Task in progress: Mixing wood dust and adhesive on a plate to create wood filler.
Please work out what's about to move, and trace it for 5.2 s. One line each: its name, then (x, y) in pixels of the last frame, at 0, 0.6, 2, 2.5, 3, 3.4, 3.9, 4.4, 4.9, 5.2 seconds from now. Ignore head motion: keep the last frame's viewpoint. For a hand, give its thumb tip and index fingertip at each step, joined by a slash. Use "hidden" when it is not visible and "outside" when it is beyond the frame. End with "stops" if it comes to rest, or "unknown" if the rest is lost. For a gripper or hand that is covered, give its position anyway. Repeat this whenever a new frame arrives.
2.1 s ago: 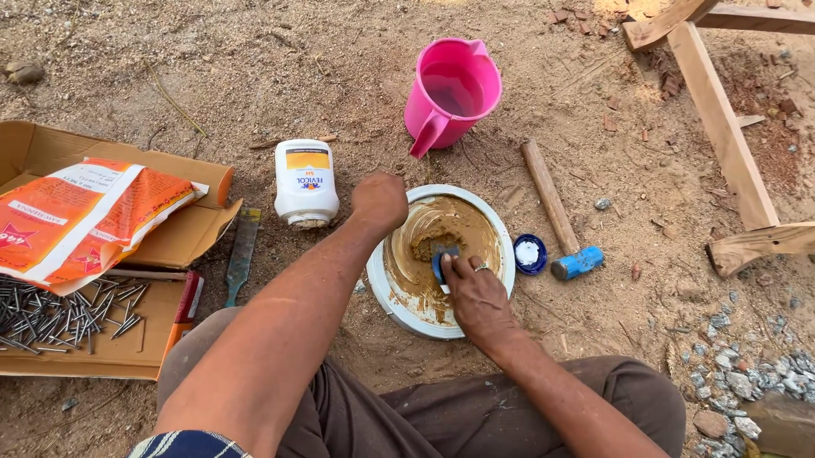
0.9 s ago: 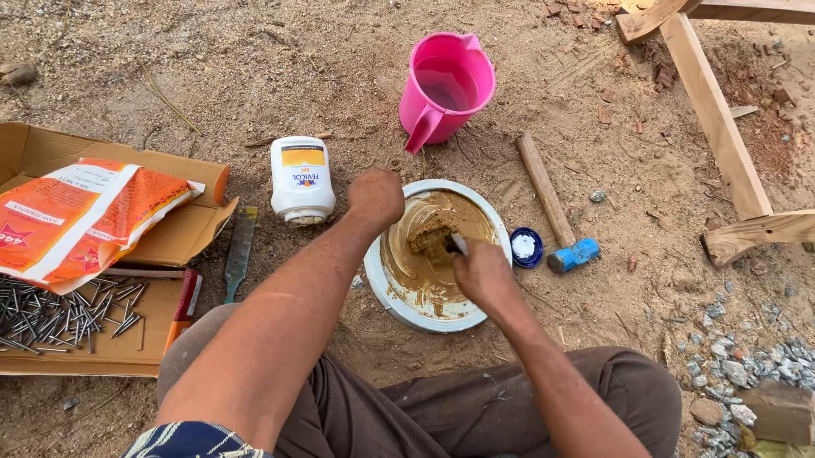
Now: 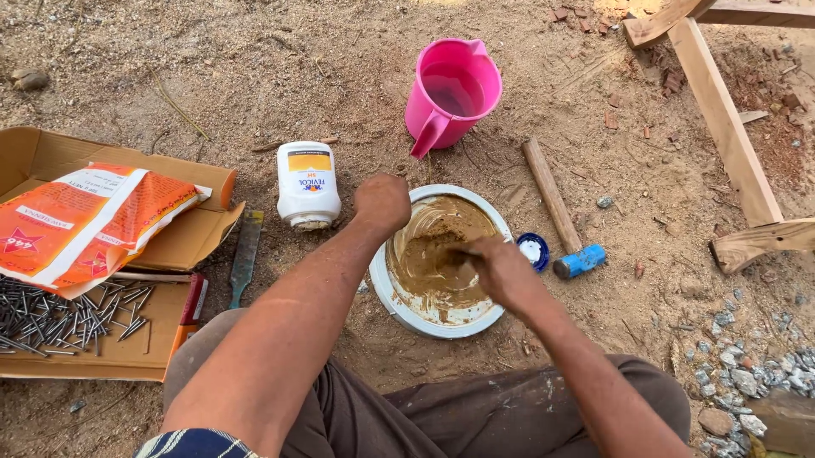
small putty scraper: (458, 252) (460, 224) (418, 276) (426, 256) (421, 216) (452, 289) (460, 214) (473, 239) (449, 231) (454, 291)
right hand: (467, 253)/(451, 246) (479, 229)/(463, 226) (448, 276)/(430, 269) (452, 252)/(437, 255) (440, 216)/(422, 215) (459, 270)/(440, 280) (480, 205)/(452, 209) (474, 261)/(474, 257) (472, 247)/(456, 231) (472, 292)/(457, 281)

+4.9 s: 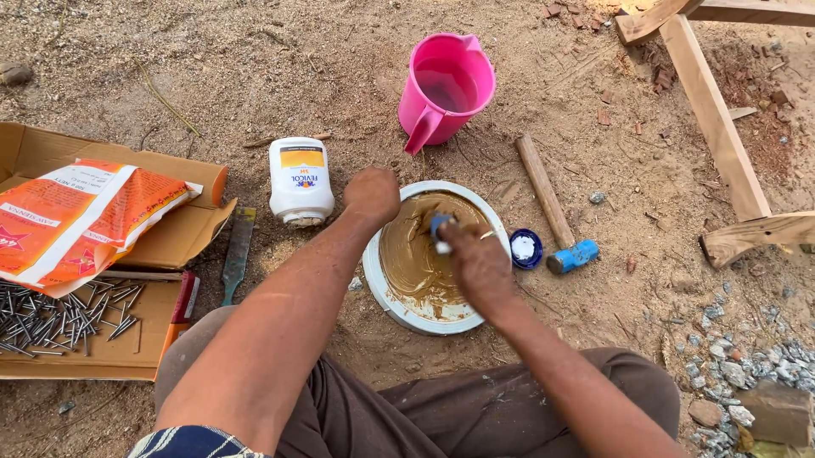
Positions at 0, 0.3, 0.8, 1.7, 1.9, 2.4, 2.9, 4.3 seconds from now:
small putty scraper: (439, 229) (445, 288) (486, 218) (451, 268) (430, 228) (433, 226) (416, 217) (439, 282)
right hand: (463, 244)/(446, 229) (463, 289)/(448, 278) (495, 229)/(487, 222) (472, 253)/(452, 252) (453, 228)/(436, 224) (454, 231)/(436, 227) (434, 224)/(417, 220) (464, 267)/(436, 266)

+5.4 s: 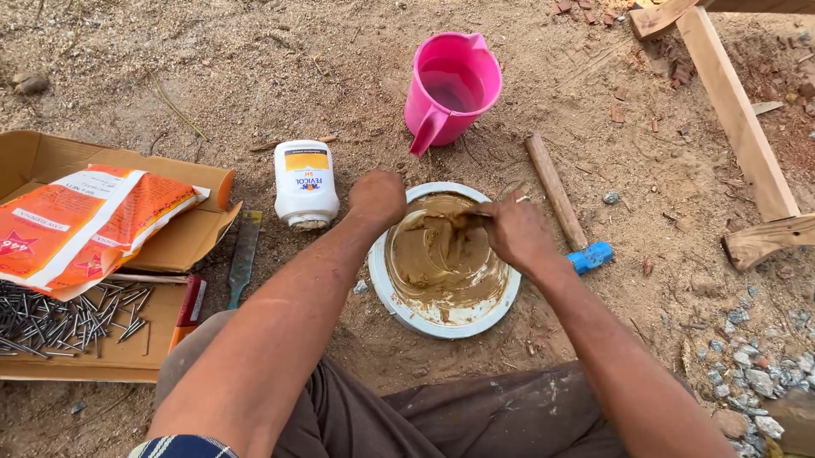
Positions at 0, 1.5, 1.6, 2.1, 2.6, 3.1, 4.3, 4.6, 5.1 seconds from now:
small putty scraper: (472, 215) (450, 206) (419, 214) (460, 251) (452, 283) (451, 279) (482, 251) (450, 280) (479, 238)
right hand: (480, 227)/(461, 225) (464, 210)/(449, 204) (443, 215)/(431, 213) (463, 254)/(450, 254) (482, 274)/(459, 274) (470, 266)/(445, 265) (495, 244)/(480, 251) (458, 288)/(461, 299) (469, 246)/(467, 246)

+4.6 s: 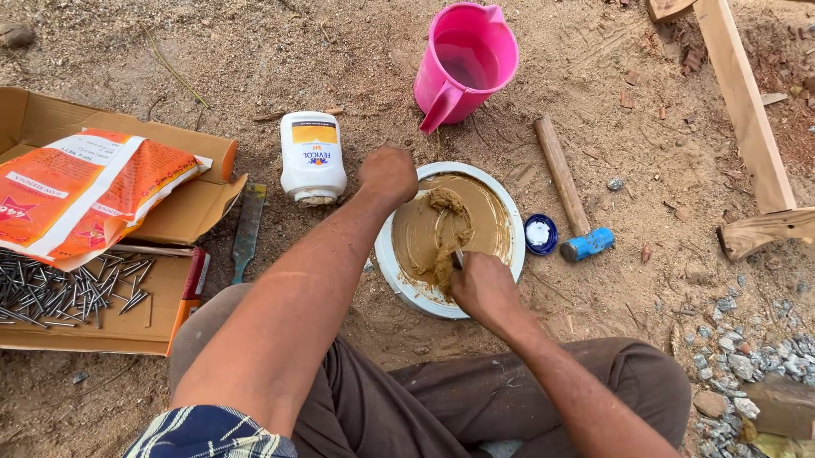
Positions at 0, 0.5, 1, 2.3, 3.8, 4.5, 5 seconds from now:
small putty scraper: (455, 261) (487, 220) (467, 191) (492, 239) (493, 233) (500, 231) (500, 231)
wooden-handled chisel: (243, 248) (243, 248) (243, 248) hidden hidden outside outside
left hand: (403, 180)/(398, 168) (405, 175)/(400, 167) (406, 176)/(400, 168) (241, 237)/(242, 229) (240, 222)/(227, 208) outside (223, 277)/(227, 225)
right hand: (462, 269)/(465, 280) (476, 228)/(473, 228) (472, 215)/(467, 200) (499, 250)/(495, 242) (503, 245)/(500, 234) (509, 242)/(506, 230) (509, 242)/(505, 230)

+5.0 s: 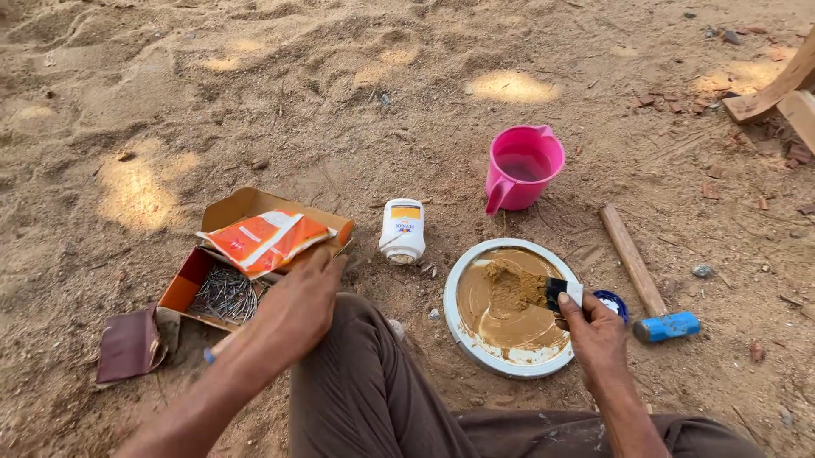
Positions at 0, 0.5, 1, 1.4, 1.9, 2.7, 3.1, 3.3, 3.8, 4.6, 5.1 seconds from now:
small putty scraper: (555, 293) (554, 295) (553, 292) (548, 282) (550, 288) (555, 278) (539, 282) (542, 283) (538, 283) (537, 299) (537, 304)
wooden-handled chisel: (224, 347) (302, 344) (388, 173) (456, 179) (460, 193) (515, 349) (508, 355) (506, 353) (502, 345) stops
left hand: (325, 286)/(333, 257) (264, 407)/(289, 342) (394, 148)/(398, 164) (449, 173)/(450, 192) (461, 183)/(458, 207) (520, 330)/(516, 350) (516, 329)/(514, 348) (515, 328)/(511, 346) (513, 316)/(509, 336) (509, 308)/(509, 326) (508, 310)/(509, 325)
right hand: (563, 301)/(562, 292) (562, 304)/(561, 296) (559, 301)/(561, 289) (554, 293)/(553, 286) (557, 293)/(552, 287) (554, 291)/(557, 280) (535, 301)/(537, 285) (536, 303)/(537, 286) (531, 304)/(531, 287) (530, 316)/(531, 301) (534, 323)/(535, 310)

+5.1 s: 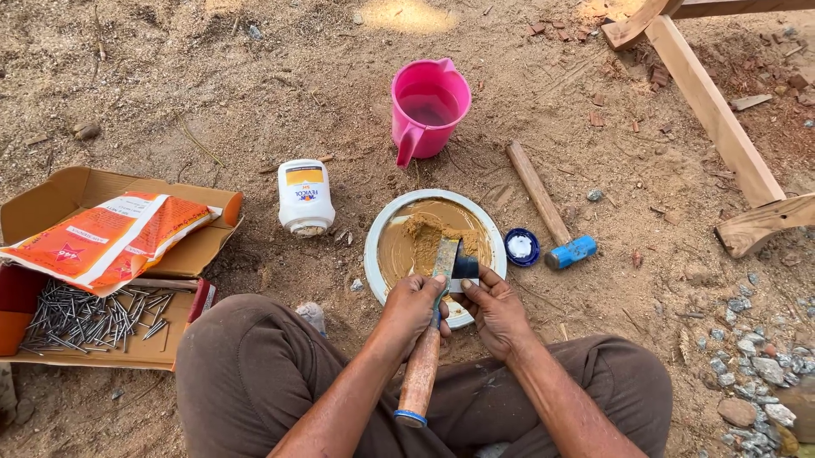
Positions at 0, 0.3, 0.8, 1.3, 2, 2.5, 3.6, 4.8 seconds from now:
small putty scraper: (465, 263) (471, 267) (489, 242) (476, 260) (465, 269) (471, 241) (448, 251) (450, 249)
wooden-handled chisel: (433, 318) (431, 314) (445, 325) (438, 319) (427, 312) (448, 334) (439, 319) (450, 322)
left hand: (440, 277)/(443, 292) (436, 274)/(439, 289) (455, 289)/(454, 308) (448, 281)/(449, 299) (434, 270)/(438, 285) (462, 296)/(459, 315) (451, 277)/(456, 294) (459, 281)/(461, 298)
right hand: (465, 283)/(463, 269) (473, 288)/(469, 274) (483, 264)/(482, 253) (470, 278)/(470, 266) (467, 285)/(464, 272) (475, 268)/(474, 252) (459, 290)/(455, 268) (463, 281)/(461, 263)

